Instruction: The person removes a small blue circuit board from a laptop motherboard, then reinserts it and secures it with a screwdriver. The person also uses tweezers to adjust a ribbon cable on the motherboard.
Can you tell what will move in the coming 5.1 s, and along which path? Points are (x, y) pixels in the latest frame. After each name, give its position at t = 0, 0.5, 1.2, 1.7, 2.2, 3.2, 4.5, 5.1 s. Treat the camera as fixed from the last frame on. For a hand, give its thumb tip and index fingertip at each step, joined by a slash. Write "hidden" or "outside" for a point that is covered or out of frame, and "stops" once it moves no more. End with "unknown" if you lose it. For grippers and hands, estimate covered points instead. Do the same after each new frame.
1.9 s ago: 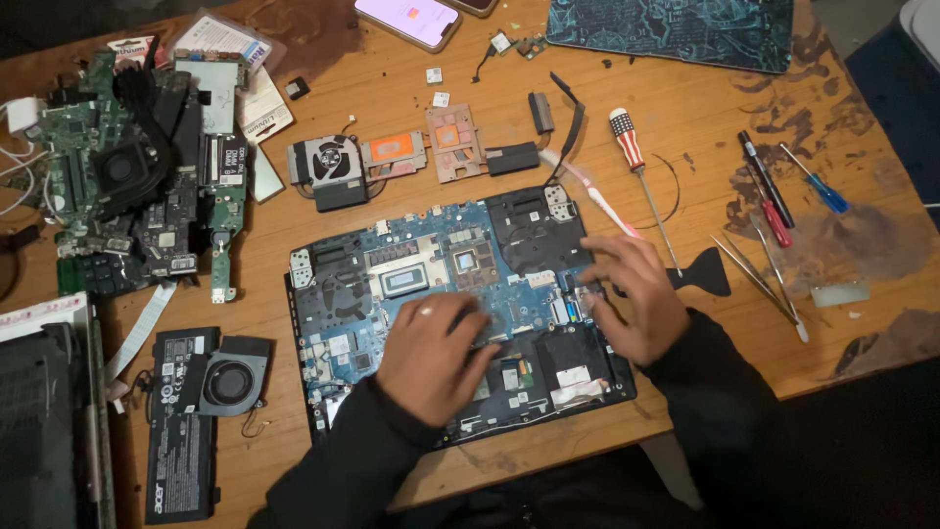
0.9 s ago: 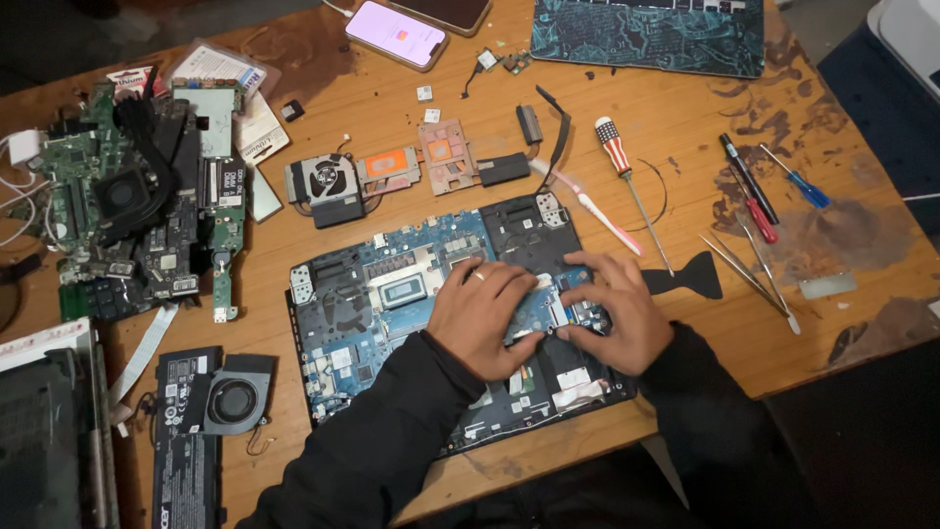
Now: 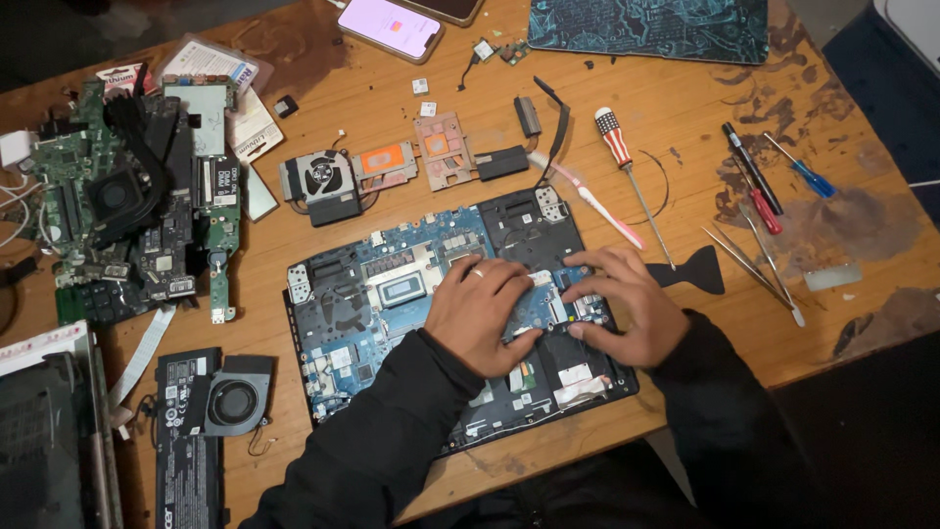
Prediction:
left hand: (533, 335)/(528, 282) (507, 419)/(501, 374) (320, 427)/(285, 400) (323, 427)/(311, 419) (332, 428)/(332, 420) (332, 426)/(330, 426) (353, 413)/(338, 400) (532, 336)/(527, 296)
right hand: (580, 334)/(571, 302) (551, 310)/(538, 268) (522, 341)/(497, 287) (521, 341)/(498, 283) (522, 344)/(496, 280) (525, 344)/(497, 277) (592, 268)/(578, 247) (578, 290)/(580, 281)

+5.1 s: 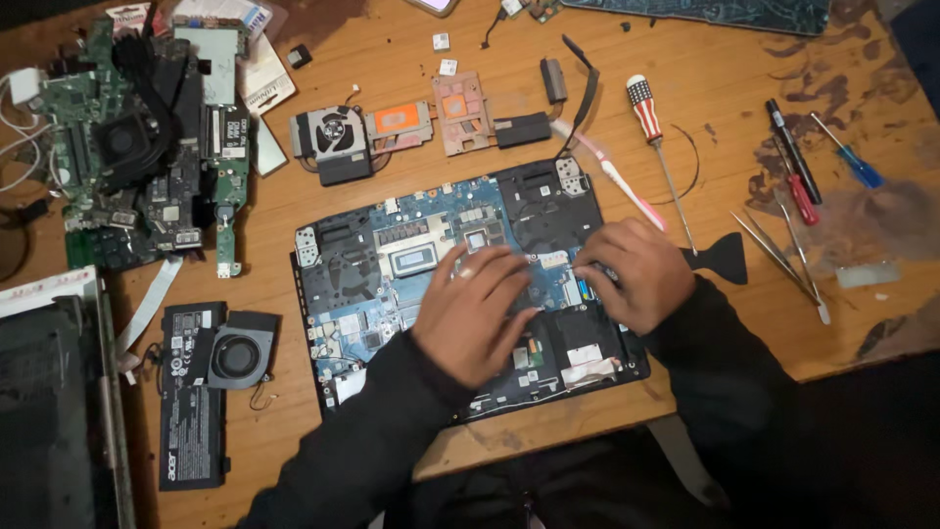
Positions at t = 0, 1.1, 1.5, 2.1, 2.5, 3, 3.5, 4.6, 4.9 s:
metal tweezers: (774, 256) (774, 256) (780, 242) (789, 219) (615, 318) (602, 321) (602, 313) (605, 307) (606, 322)
left hand: (528, 317)/(526, 276) (563, 313)/(572, 261) (563, 311)/(573, 270) (567, 310)/(579, 271) (571, 308)/(581, 269) stops
right hand: (581, 271)/(584, 262) (687, 237)/(686, 243) (739, 211)/(740, 203) (777, 245)/(789, 238) (636, 334)/(627, 328) (622, 334)/(616, 327) (614, 323)/(607, 314) (617, 318)/(609, 303) (618, 340)/(615, 313)

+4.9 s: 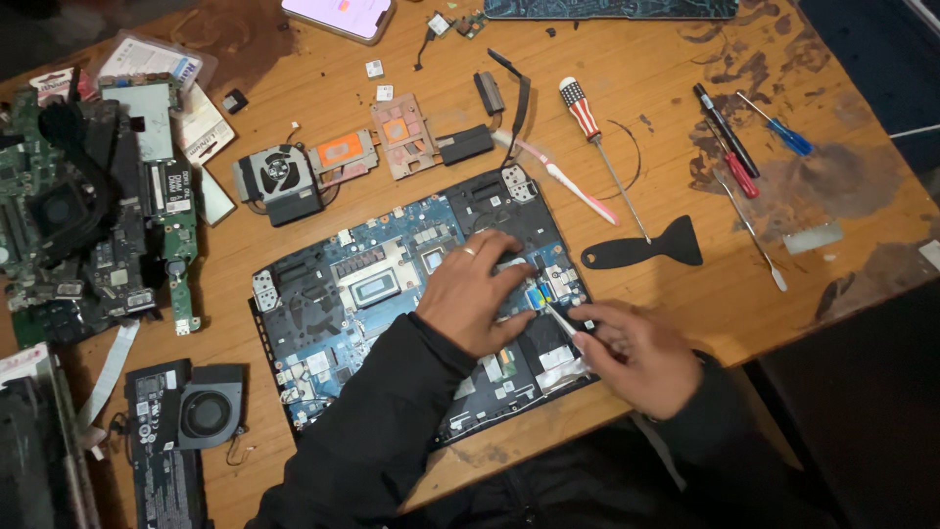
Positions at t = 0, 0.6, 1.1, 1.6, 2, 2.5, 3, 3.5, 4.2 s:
metal tweezers: (567, 328) (643, 233) (633, 190) (622, 191) (613, 192) stops
left hand: (525, 317)/(528, 272) (440, 358)/(425, 282) (189, 481)/(158, 461) (261, 459)/(240, 439) (336, 443)/(317, 422) (375, 397)/(371, 378) (369, 403)/(372, 390) (368, 401)/(365, 389) (368, 395)/(365, 385)
right hand: (576, 344)/(570, 317) (646, 245)/(651, 221) (650, 215)/(659, 215) (637, 204)/(644, 207) (599, 199)/(602, 195) (568, 217)/(569, 211) (560, 226)/(563, 217) (555, 239)/(567, 219) (559, 234)/(562, 229)

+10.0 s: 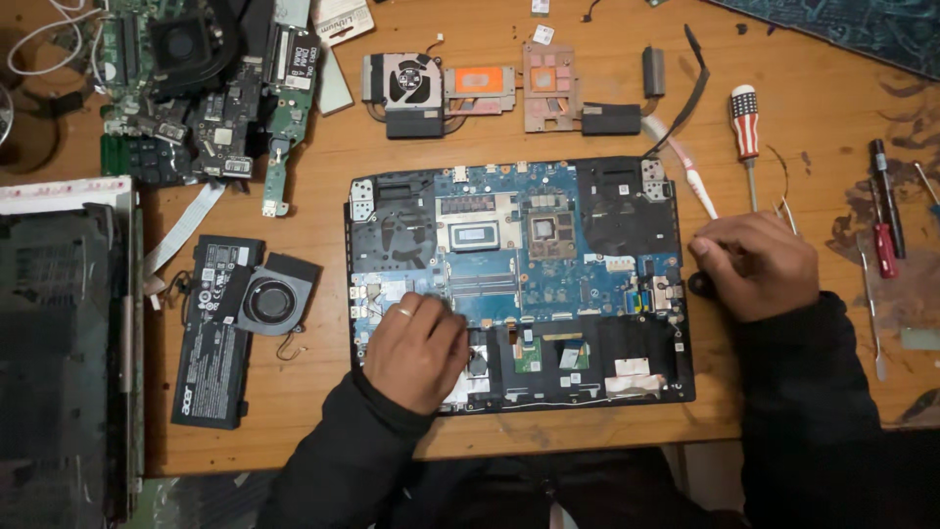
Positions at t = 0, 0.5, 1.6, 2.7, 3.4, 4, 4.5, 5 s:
left hand: (459, 335)/(460, 323) (461, 335)/(459, 326) (457, 329)/(454, 323) (462, 336)/(466, 320) (516, 354)/(511, 332) (528, 360)/(534, 336) (519, 387)/(536, 339) (527, 374)/(535, 341)
right hand: (696, 242)/(703, 239) (695, 244)/(702, 243) (699, 245)/(704, 243) (699, 247)/(705, 242) (609, 352)/(619, 324) (581, 358)/(594, 346) stops

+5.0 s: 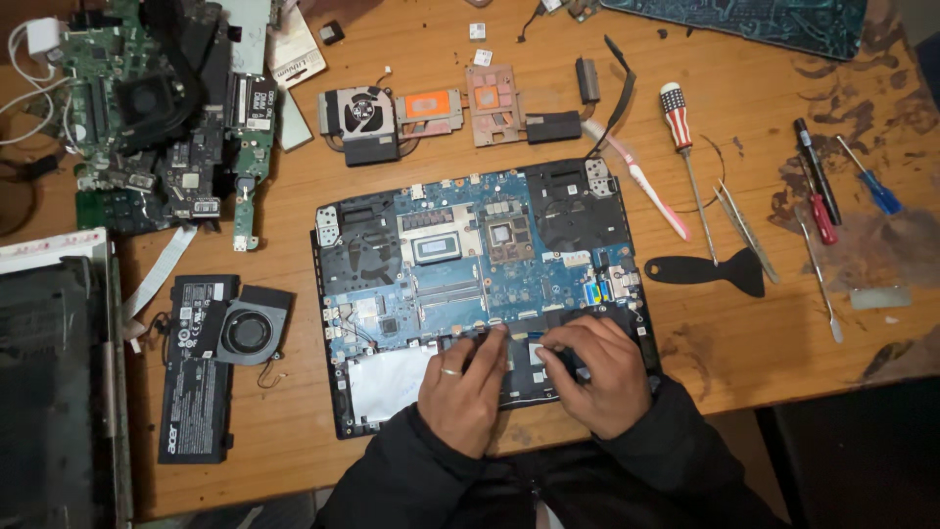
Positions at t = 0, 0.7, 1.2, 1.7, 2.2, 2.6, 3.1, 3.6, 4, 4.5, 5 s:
left hand: (496, 372)/(500, 340) (503, 370)/(503, 349) (502, 401)/(466, 354) (285, 377)/(252, 357) (309, 373)/(300, 358) (326, 379)/(317, 365) (323, 371)/(322, 360) (317, 394)/(308, 377) (335, 403)/(321, 383) (318, 383)/(309, 370) (323, 372)/(323, 363)
right hand: (542, 352)/(549, 340) (539, 356)/(547, 339) (535, 363)/(539, 332) (530, 372)/(530, 335) (530, 383)/(528, 347) stops

